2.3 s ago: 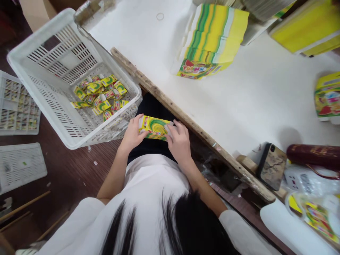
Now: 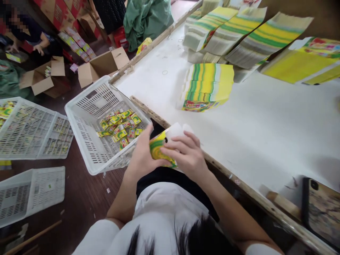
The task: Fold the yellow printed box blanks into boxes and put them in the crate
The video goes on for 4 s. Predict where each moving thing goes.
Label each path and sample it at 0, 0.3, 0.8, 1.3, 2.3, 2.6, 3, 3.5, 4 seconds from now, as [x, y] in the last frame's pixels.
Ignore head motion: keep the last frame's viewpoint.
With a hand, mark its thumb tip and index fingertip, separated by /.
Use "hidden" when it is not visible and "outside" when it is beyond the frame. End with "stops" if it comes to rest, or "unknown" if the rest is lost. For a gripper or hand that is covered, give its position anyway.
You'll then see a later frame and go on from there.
yellow printed box: hidden hidden hidden hidden [163, 155] [162, 147] [155, 146] [166, 150] [170, 156]
left hand: [165, 155]/[152, 129] [171, 155]/[162, 135] [169, 156]/[161, 134] [164, 154]/[162, 138] [156, 154]/[155, 142] [161, 154]/[158, 137] [147, 142]/[153, 141] [169, 163]/[158, 134] [173, 163]/[173, 149]
right hand: [171, 148]/[164, 148] [171, 143]/[167, 128] [165, 152]/[155, 140] [168, 155]/[160, 152] [174, 164]/[171, 159] [169, 160]/[176, 151] [163, 159]/[164, 154] [175, 155]/[168, 155] [170, 150]/[163, 139]

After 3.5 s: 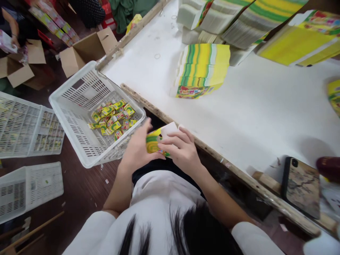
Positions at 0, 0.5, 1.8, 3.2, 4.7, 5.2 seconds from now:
yellow printed box: [159, 140] [164, 145] [105, 115] hidden hidden hidden
yellow printed box: hidden hidden [157, 144] [160, 137] [161, 143] [114, 121]
left hand: [162, 151]/[150, 123] [167, 152]/[166, 138] [141, 139]/[133, 126] [139, 148]/[132, 123] [163, 152]/[159, 137] [140, 136]/[118, 121]
right hand: [168, 143]/[161, 144] [163, 139]/[156, 129] [167, 151]/[164, 143] [171, 143]/[166, 145] [166, 153]/[158, 145] [168, 149]/[168, 134]

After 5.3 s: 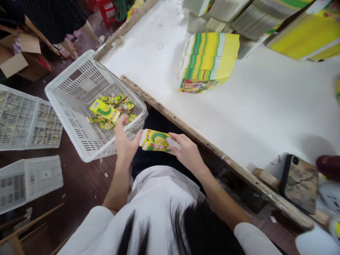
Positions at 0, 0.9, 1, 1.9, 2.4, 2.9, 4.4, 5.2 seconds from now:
stack of yellow box blanks: [158, 144] [158, 144] [158, 144] [158, 144] [158, 144] [158, 144] [158, 144] [149, 135]
yellow printed box: [158, 140] [140, 138] [141, 139] [162, 142] [165, 143] [162, 138] hidden hidden
left hand: [142, 132]/[127, 117] [127, 132]/[146, 133] [125, 134]/[146, 133] [170, 151]/[164, 134] [169, 151]/[169, 135] [164, 146]/[160, 131] [125, 117]/[120, 113] [128, 116]/[126, 114]
right hand: [169, 146]/[167, 134] [149, 162]/[151, 147] [150, 160]/[151, 147] [174, 142]/[187, 117] [170, 144]/[169, 120] [166, 146]/[162, 127] [160, 154]/[157, 131] [158, 152]/[157, 135]

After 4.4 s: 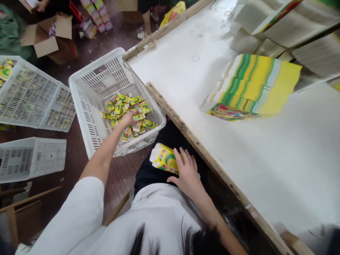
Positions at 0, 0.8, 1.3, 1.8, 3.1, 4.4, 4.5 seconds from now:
stack of yellow box blanks: [167, 160] [165, 154] [186, 162] [223, 139] [261, 152] stops
yellow printed box: hidden hidden [131, 109] [117, 87] [162, 139] [166, 146] [163, 144]
left hand: [139, 121]/[134, 115] [141, 120]/[139, 116] [135, 116]/[129, 110] [126, 93]/[120, 86] [161, 126]/[162, 124] unknown
right hand: [170, 173]/[173, 149] [168, 171]/[170, 150] [182, 181]/[181, 146] [221, 139]/[214, 128] [186, 166]/[187, 141] [176, 166]/[179, 137] [175, 171]/[170, 147]

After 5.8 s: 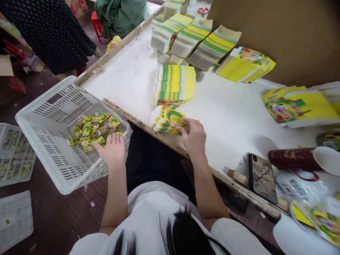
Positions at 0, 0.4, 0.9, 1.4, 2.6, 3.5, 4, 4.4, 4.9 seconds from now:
yellow printed box: [171, 117] [147, 133] [134, 139] [144, 143] [149, 139] [131, 148] [122, 145] hidden hidden
yellow printed box: hidden hidden hidden hidden hidden hidden hidden [170, 118] [127, 146]
left hand: [89, 141]/[109, 131] [120, 141]/[133, 131] [118, 144]/[130, 139] [153, 160]/[129, 131] [153, 149]/[129, 130] [105, 143]/[115, 140] [86, 143]/[106, 135] [93, 137]/[107, 132] [117, 143]/[133, 139]
right hand: [180, 127]/[182, 120] [160, 141]/[166, 129] [142, 151]/[141, 145] [160, 148]/[147, 151] [159, 141]/[158, 125] [142, 156]/[134, 146] [146, 151]/[151, 131] [179, 127]/[180, 119] [141, 163]/[141, 149]

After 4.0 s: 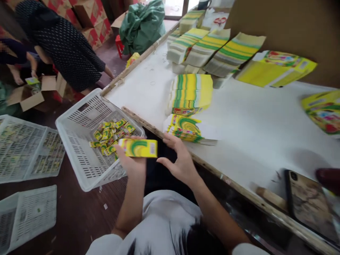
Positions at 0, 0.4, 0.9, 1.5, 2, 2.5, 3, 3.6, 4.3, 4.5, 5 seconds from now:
yellow printed box: hidden [185, 124] [143, 149] [152, 152] [165, 149] [171, 154] [171, 157] [149, 152] [149, 151] [125, 143] hidden
left hand: [109, 143]/[124, 137] [113, 139]/[124, 135] [135, 145]/[149, 143] [147, 144]/[147, 148] [171, 162]/[164, 140] [177, 165]/[171, 147] [173, 166]/[172, 153] [142, 151]/[140, 140] [139, 144]/[145, 141] [104, 143]/[121, 136] [137, 138]/[143, 131]
right hand: [161, 155]/[166, 136] [195, 133]/[196, 125] [155, 167]/[156, 153] [165, 158]/[162, 158] [171, 156]/[169, 149] [172, 150]/[164, 139] [164, 162]/[164, 136] [161, 160]/[169, 136] [156, 162]/[153, 150] [175, 149]/[182, 128] [185, 138]/[191, 128]

